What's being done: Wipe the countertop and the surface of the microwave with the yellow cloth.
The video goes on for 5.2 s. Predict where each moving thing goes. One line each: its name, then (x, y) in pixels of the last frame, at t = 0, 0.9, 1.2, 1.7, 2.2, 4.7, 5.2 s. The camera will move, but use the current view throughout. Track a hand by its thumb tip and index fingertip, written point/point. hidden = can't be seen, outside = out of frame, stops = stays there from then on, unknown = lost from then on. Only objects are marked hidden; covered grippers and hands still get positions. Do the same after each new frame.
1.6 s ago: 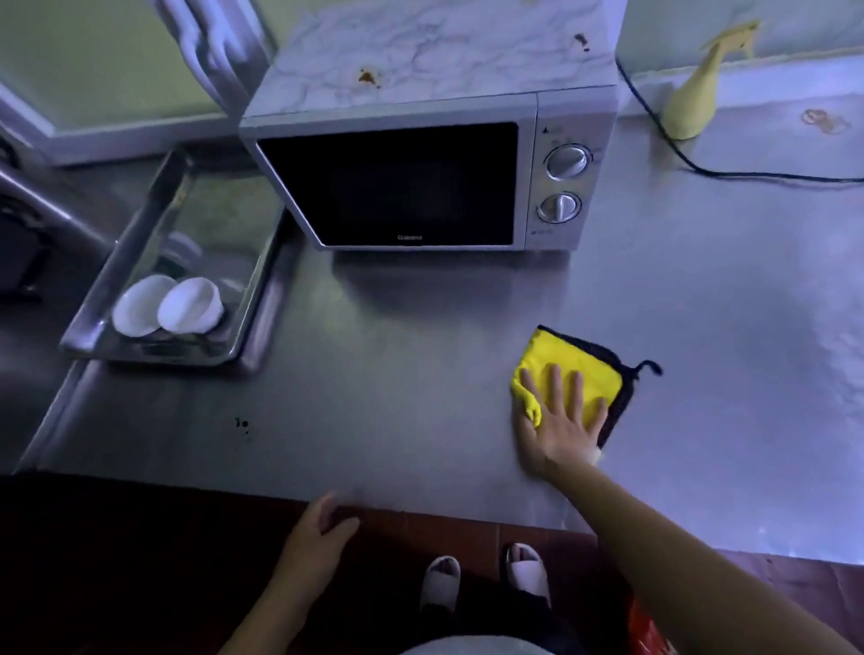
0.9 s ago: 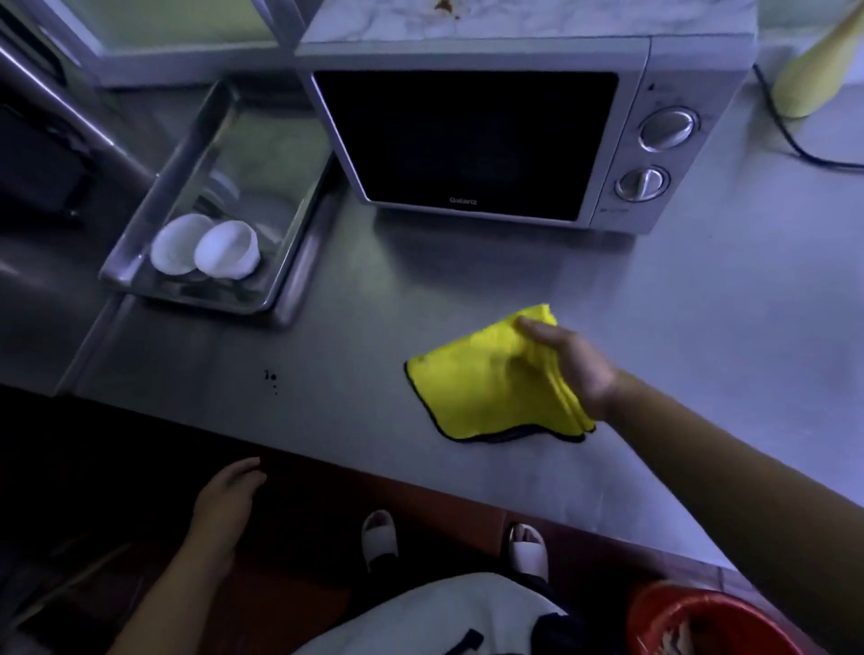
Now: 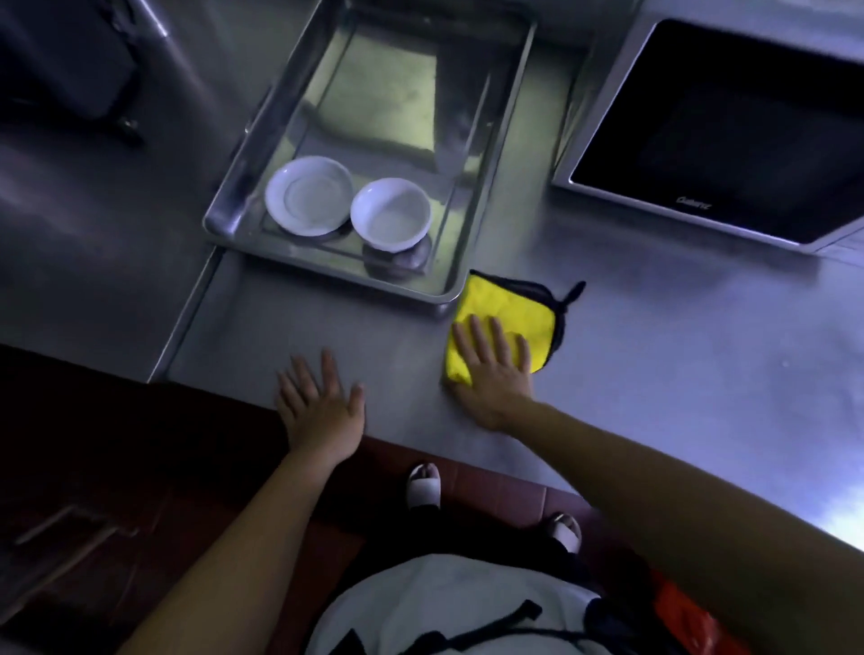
yellow cloth with black trim: (510, 324) (413, 413) (529, 411) (741, 410) (718, 418) outside outside
left hand: (355, 384)/(321, 352) (360, 385)/(324, 349) (359, 383)/(323, 348) (359, 388)/(324, 350) (358, 389)/(324, 352) outside outside
right hand: (449, 379)/(458, 327) (417, 381)/(399, 387) (620, 391)/(560, 384) outside/(797, 370) (759, 376)/(698, 353) unknown

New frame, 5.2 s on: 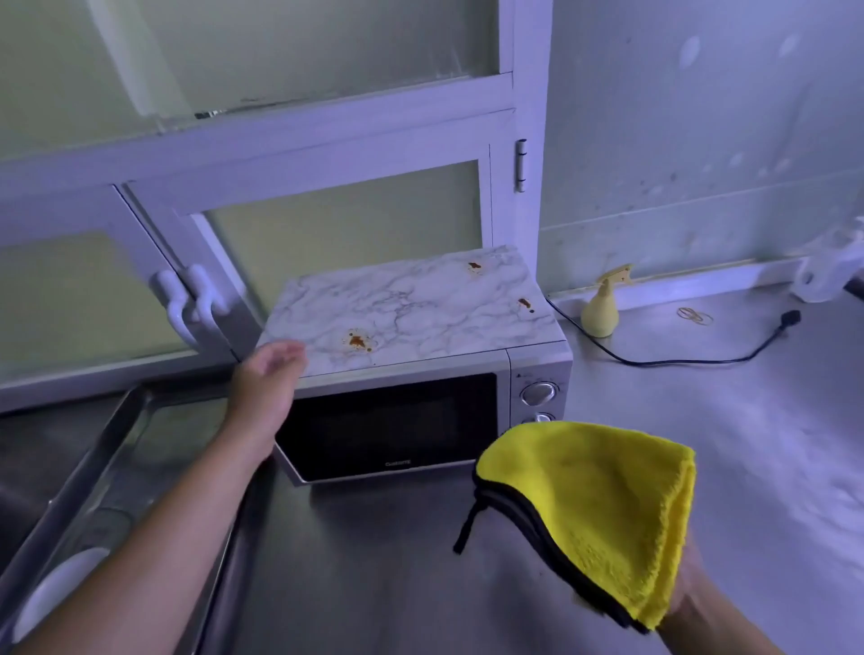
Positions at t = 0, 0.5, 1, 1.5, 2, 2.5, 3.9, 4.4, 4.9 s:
yellow cloth with black trim: (565, 405) (619, 283) (511, 309) (509, 327) (488, 276) (480, 303) (496, 318) (500, 307) (507, 289)
left hand: (304, 359)/(309, 349) (288, 345)/(284, 346) (290, 343)/(284, 339) (290, 342)/(283, 333) (294, 344)/(280, 329) (293, 343)/(282, 331) (292, 346)/(283, 342) stops

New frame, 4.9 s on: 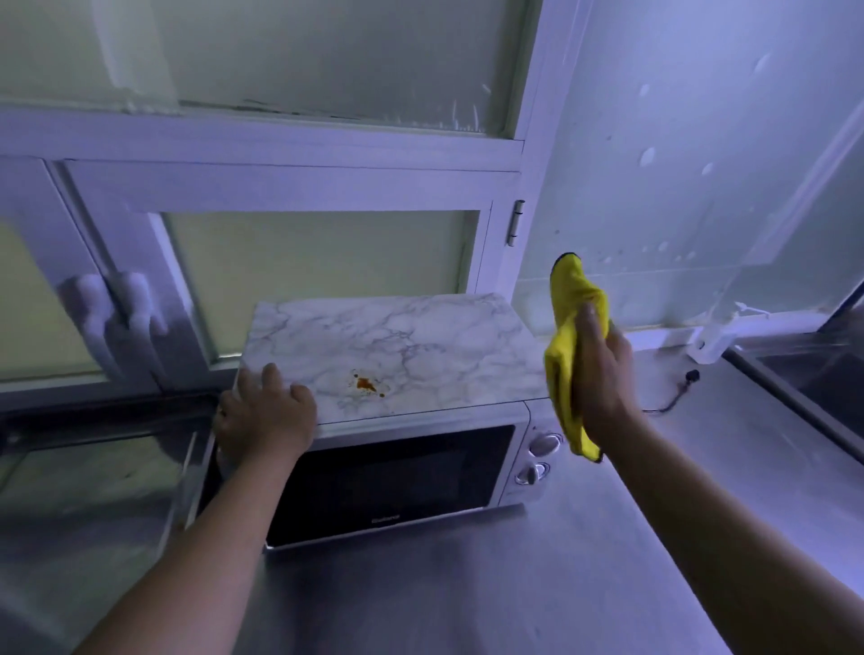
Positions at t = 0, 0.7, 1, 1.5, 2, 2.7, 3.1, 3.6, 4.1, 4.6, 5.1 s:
yellow cloth with black trim: (572, 351) (433, 321) (420, 310) (433, 373) (426, 380) (364, 345) (377, 378) (391, 375) (376, 320) (360, 342) (404, 484)
left hand: (291, 388)/(271, 380) (290, 387)/(268, 366) (289, 387)/(267, 365) (292, 388)/(269, 372) (297, 383)/(271, 379) (295, 379)/(269, 357) (294, 380)/(271, 362) (290, 380)/(268, 365) (292, 379)/(267, 357) (275, 380)/(268, 364) (266, 384)/(267, 372)
right hand: (585, 308)/(560, 301) (400, 317)/(404, 299) (385, 299)/(387, 286) (396, 372)/(387, 345) (405, 332)/(415, 338) (321, 330)/(327, 315) (332, 384)/(326, 355) (356, 382)/(343, 354) (340, 319)/(343, 300) (318, 348)/(313, 323) (384, 436)/(364, 446)

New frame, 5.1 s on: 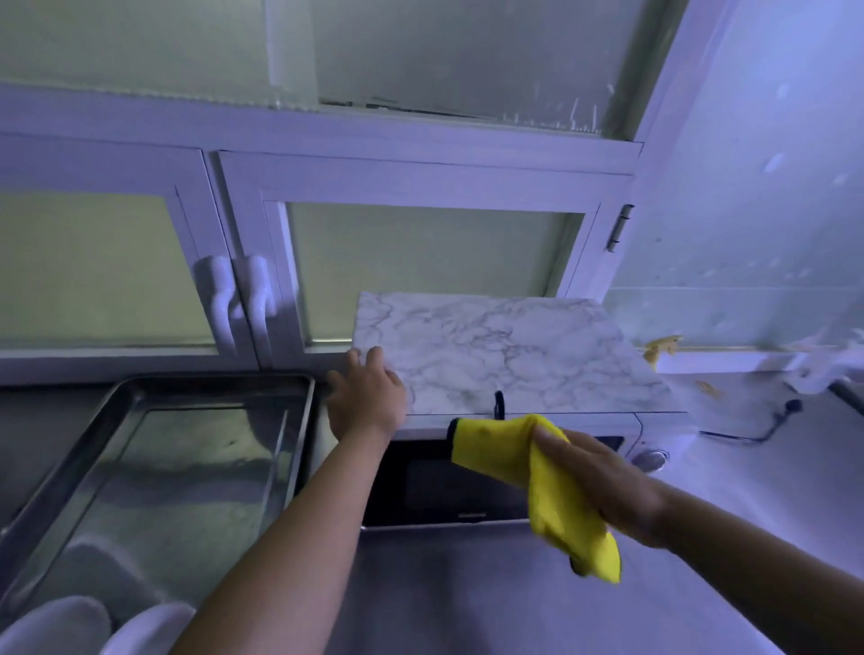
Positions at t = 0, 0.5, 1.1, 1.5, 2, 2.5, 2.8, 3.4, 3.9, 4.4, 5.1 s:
yellow cloth with black trim: (547, 483) (600, 518) (448, 405) (432, 333) (379, 330) (416, 422) (422, 414) (406, 315) (482, 404) (471, 318) (567, 396)
left hand: (380, 371)/(378, 360) (380, 371)/(376, 361) (360, 364)/(364, 368) (350, 365)/(360, 368) (336, 344)/(309, 340) (324, 346)/(319, 350) (325, 346)/(324, 344) (343, 365)/(338, 371) (345, 367)/(344, 384) stops
right hand: (530, 433)/(498, 440) (635, 510)/(617, 488) (411, 394)/(406, 361) (414, 313)/(429, 298) (341, 330)/(344, 306) (361, 426)/(348, 383) (380, 426)/(353, 387) (379, 299)/(385, 286) (446, 406)/(427, 364) (446, 307)/(437, 288) (540, 402)/(515, 363)

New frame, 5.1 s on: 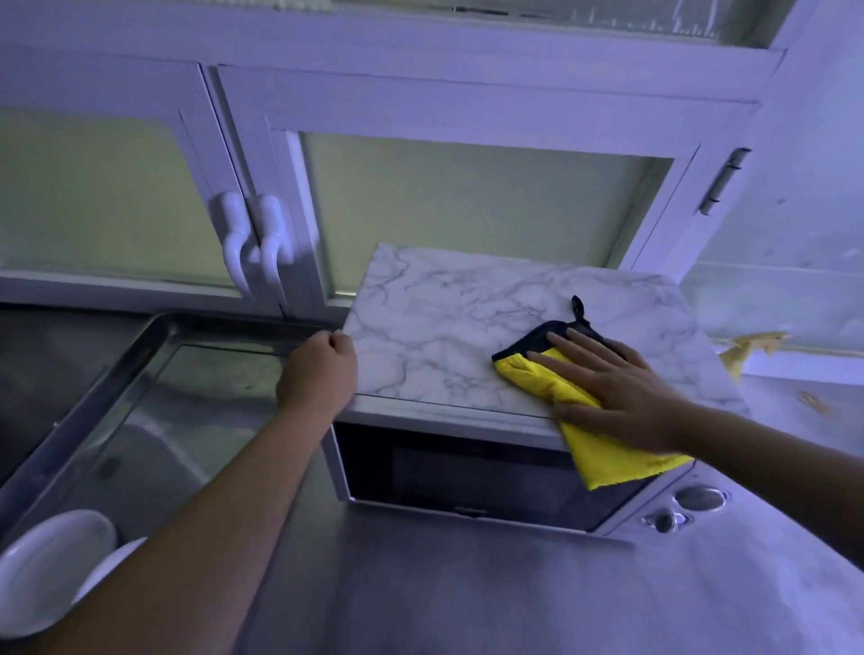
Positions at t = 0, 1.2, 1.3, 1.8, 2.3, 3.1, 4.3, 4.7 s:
yellow cloth with black trim: (594, 405) (682, 409) (685, 441) (711, 607) outside outside stops
microwave with marble-patterned top: (527, 394) (527, 394) (527, 394) (527, 394) (527, 394) (526, 407) (536, 478) (550, 510)
left hand: (334, 332)/(338, 352) (331, 332)/(329, 346) (332, 333)/(328, 347) (335, 336)/(327, 351) (340, 351)/(340, 363) (340, 350)/(341, 364) (379, 559)/(347, 563) (358, 555)/(343, 558)
right hand: (558, 406)/(537, 351) (644, 374)/(673, 345) (651, 407)/(677, 373) (815, 634)/(732, 609) outside (738, 459)/(759, 459) (770, 418)/(764, 435) outside/(854, 593)

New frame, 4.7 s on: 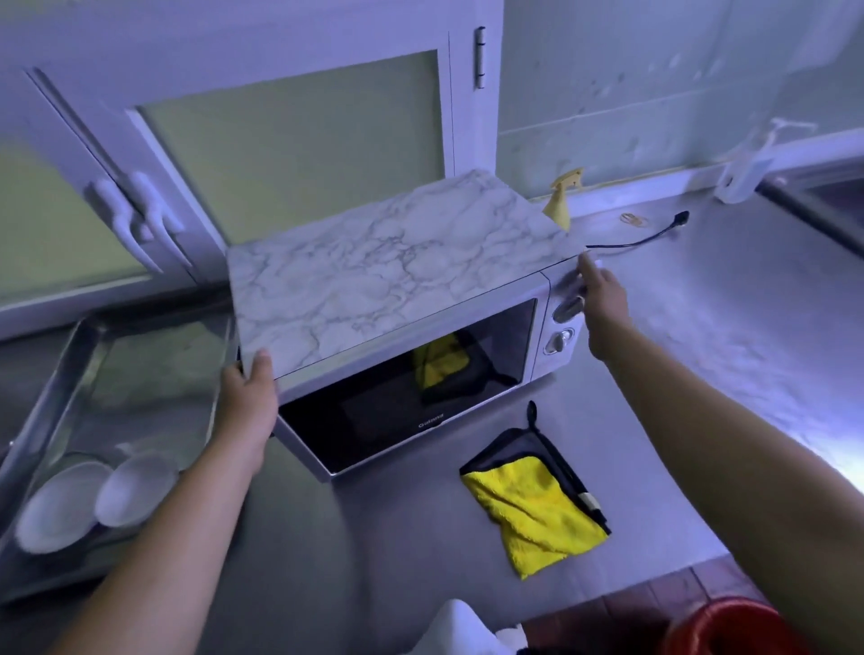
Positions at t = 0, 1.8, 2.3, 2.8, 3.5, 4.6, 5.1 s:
yellow cloth with black trim: (535, 502) (449, 551) (407, 505) (533, 462) (505, 335) (317, 477) (559, 359)
left hand: (259, 346)/(262, 368) (393, 546)/(406, 555) (409, 421)/(399, 439) (371, 319)/(382, 305) (325, 306)/(329, 275) stops
right hand: (580, 258)/(574, 281) (463, 504)/(431, 534) unknown

